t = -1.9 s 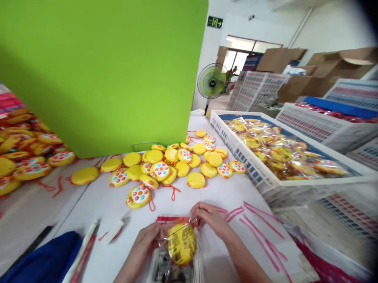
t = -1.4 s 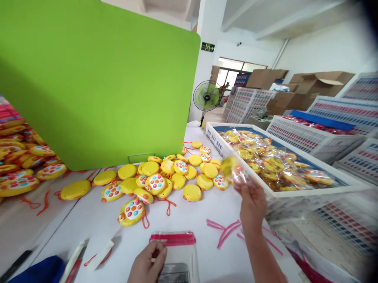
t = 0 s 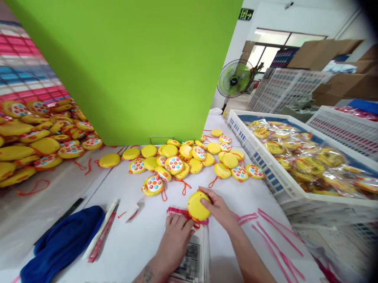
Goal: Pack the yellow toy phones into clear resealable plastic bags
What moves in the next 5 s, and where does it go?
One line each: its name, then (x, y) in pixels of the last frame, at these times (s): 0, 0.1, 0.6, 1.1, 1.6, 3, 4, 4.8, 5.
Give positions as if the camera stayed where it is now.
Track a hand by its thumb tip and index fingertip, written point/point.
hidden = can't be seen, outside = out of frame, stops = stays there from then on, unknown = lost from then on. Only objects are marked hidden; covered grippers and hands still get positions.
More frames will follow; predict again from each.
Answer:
yellow toy phone: (199, 206) (196, 211) (192, 229) (190, 253) (188, 246) (194, 245) stops
clear resealable plastic bag: (189, 245) (189, 245) (192, 243) (192, 245) (193, 241) (196, 238) (199, 239) stops
pink adhesive backing strip: hidden hidden hidden (191, 211) (192, 209) (240, 201) (243, 243) (237, 248) (237, 248)
left hand: (191, 229)/(195, 224) (192, 230)/(195, 229) (187, 226)/(191, 225) (189, 224)/(192, 229) (180, 217)/(179, 213) (184, 217)/(183, 220) (183, 215)/(182, 222) (182, 216)/(181, 222) (183, 217)/(185, 217)
right hand: (202, 199)/(198, 190) (196, 200)/(192, 193) (204, 200)/(199, 200) (199, 208)/(193, 202) (203, 209)/(196, 202) (249, 197)/(255, 191) (219, 206)/(217, 210) (213, 208)/(209, 210) (203, 217)/(199, 218)

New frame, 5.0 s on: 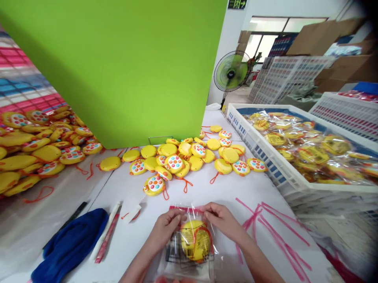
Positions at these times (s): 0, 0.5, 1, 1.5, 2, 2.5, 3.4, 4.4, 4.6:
yellow toy phone: (196, 240) (199, 237) (237, 175) hidden hidden hidden hidden hidden hidden
yellow toy phone: (223, 166) (223, 166) (223, 166) (220, 165) (216, 193) (209, 212) (193, 221) (197, 242) (196, 240)
clear resealable plastic bag: (194, 238) (198, 237) (239, 176) hidden hidden hidden hidden hidden hidden
left hand: (184, 215)/(187, 215) (180, 222)/(183, 228) (187, 219)/(187, 222) (189, 223)/(190, 221) (192, 225)/(195, 216) (192, 223)/(189, 203) (189, 221)/(192, 219) (185, 217)/(182, 205) (183, 215)/(184, 211)
right hand: (205, 214)/(201, 214) (214, 209)/(211, 211) (257, 178)/(256, 179) (217, 166)/(218, 160) (218, 196)/(219, 182) (216, 215)/(209, 195) (207, 197)/(202, 200) (210, 204)/(208, 194) (211, 203)/(208, 194)

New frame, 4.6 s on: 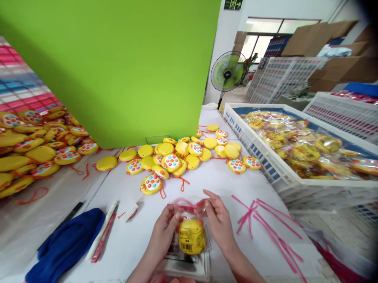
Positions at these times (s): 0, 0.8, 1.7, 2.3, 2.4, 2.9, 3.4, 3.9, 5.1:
yellow toy phone: (191, 237) (197, 240) (193, 237) (193, 235) (193, 236) (194, 233) (192, 239) (228, 184) hidden
yellow toy phone: (236, 166) (236, 166) (236, 166) (236, 166) (236, 166) (236, 166) (236, 166) (236, 166) (190, 196)
yellow toy phone: (252, 163) (252, 163) (252, 163) (252, 163) (252, 163) (252, 163) (252, 163) (252, 163) (207, 185)
clear resealable plastic bag: (191, 234) (197, 236) (193, 235) (194, 234) (193, 235) (194, 233) (193, 239) (230, 183) hidden
pink adhesive backing strip: (189, 204) (195, 202) (227, 228) (227, 228) (227, 228) (227, 228) hidden hidden hidden
left hand: (179, 212)/(180, 208) (187, 217)/(191, 210) (182, 216)/(182, 218) (183, 217)/(182, 217) (183, 216)/(183, 216) (178, 216)/(182, 213) (178, 216)/(177, 230) (177, 213)/(178, 209) (184, 218)/(187, 215)
right hand: (207, 200)/(204, 191) (199, 196)/(199, 189) (221, 202)/(219, 196) (234, 188)/(232, 182) (225, 189)/(222, 188) (210, 208)/(206, 209) (224, 202)/(223, 207) (245, 175)/(243, 178) (203, 196)/(201, 185)

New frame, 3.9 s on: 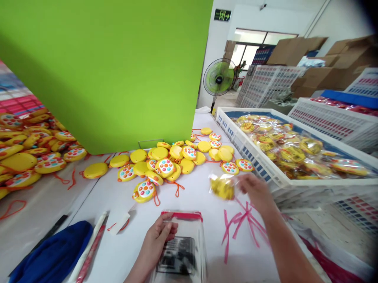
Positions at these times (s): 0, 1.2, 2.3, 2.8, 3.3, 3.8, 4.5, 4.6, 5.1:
yellow toy phone: (230, 167) (185, 202) (187, 209) (184, 228) (181, 261) (179, 250) (190, 249) (188, 247) (186, 244)
yellow toy phone: (245, 165) (202, 190) (208, 186) stops
clear resealable plastic bag: (180, 248) (180, 248) (181, 249) (183, 248) (179, 254) (178, 246) (187, 247) (186, 245) (184, 242)
pink adhesive backing strip: hidden hidden hidden hidden hidden (180, 215) (194, 209) (210, 201) (235, 202)
left hand: (172, 221)/(173, 216) (179, 226)/(182, 222) (184, 228)/(187, 229) (181, 225)/(184, 223) (182, 227)/(184, 230) (170, 221)/(171, 227) (177, 221)/(182, 218) (173, 219)/(178, 218) (174, 221)/(176, 219)
right hand: (238, 179)/(236, 181) (198, 202)/(196, 190) (191, 207)/(187, 195) (197, 205)/(193, 206) (192, 213)/(185, 205) (198, 209)/(193, 200) (201, 198)/(203, 192) (222, 192)/(227, 188) (247, 188)/(242, 181)

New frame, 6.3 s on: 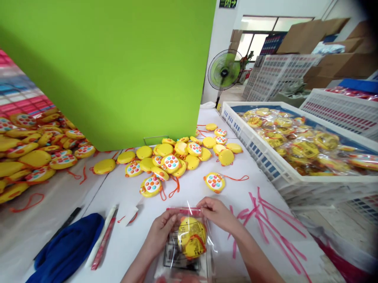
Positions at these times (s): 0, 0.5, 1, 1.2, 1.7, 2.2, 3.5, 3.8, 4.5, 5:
yellow toy phone: (192, 237) (192, 234) (239, 163) hidden hidden hidden hidden hidden hidden hidden
yellow toy phone: (215, 182) (215, 182) (215, 182) (215, 182) (210, 189) (205, 205) (187, 250) (184, 246) (192, 250) (189, 244)
clear resealable plastic bag: (191, 236) (192, 234) (241, 164) hidden hidden hidden hidden hidden hidden hidden
pink adhesive backing strip: hidden hidden hidden hidden hidden hidden (184, 213) (182, 212) (188, 213) (226, 203)
left hand: (179, 216)/(183, 212) (173, 219)/(173, 226) (181, 219)/(180, 225) (185, 223)/(186, 218) (186, 222)/(189, 222) (188, 222)/(191, 212) (182, 221)/(182, 215) (175, 218)/(177, 215) (184, 222)/(190, 218) (179, 216)/(180, 215)
right hand: (202, 210)/(197, 209) (207, 201)/(203, 203) (262, 171)/(260, 171) (244, 169)/(247, 161) (212, 197)/(208, 180) (207, 215)/(201, 194) (196, 210)/(191, 201) (201, 208)/(196, 198) (191, 206)/(186, 196) (242, 195)/(243, 188)

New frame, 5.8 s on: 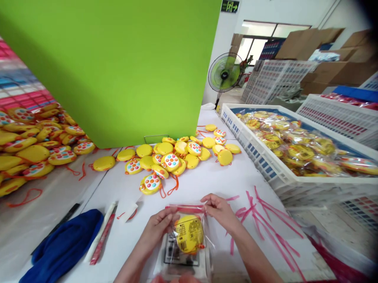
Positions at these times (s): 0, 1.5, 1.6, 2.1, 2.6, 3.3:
yellow toy phone: (225, 157) (216, 159) (216, 162) (205, 191) (195, 205) (191, 232)
clear resealable plastic bag: hidden (188, 233) (188, 233) (188, 233) (189, 240) (190, 244)
left hand: (174, 215)/(178, 210) (183, 223)/(186, 216) (184, 223)/(186, 217) (186, 220)/(187, 216) (191, 224)/(194, 222) (186, 222)/(189, 218)
right hand: (204, 208)/(201, 203) (217, 158)/(223, 158) (217, 160)/(223, 160) (208, 188)/(207, 182) (195, 196)/(192, 185) (187, 212)/(180, 216)

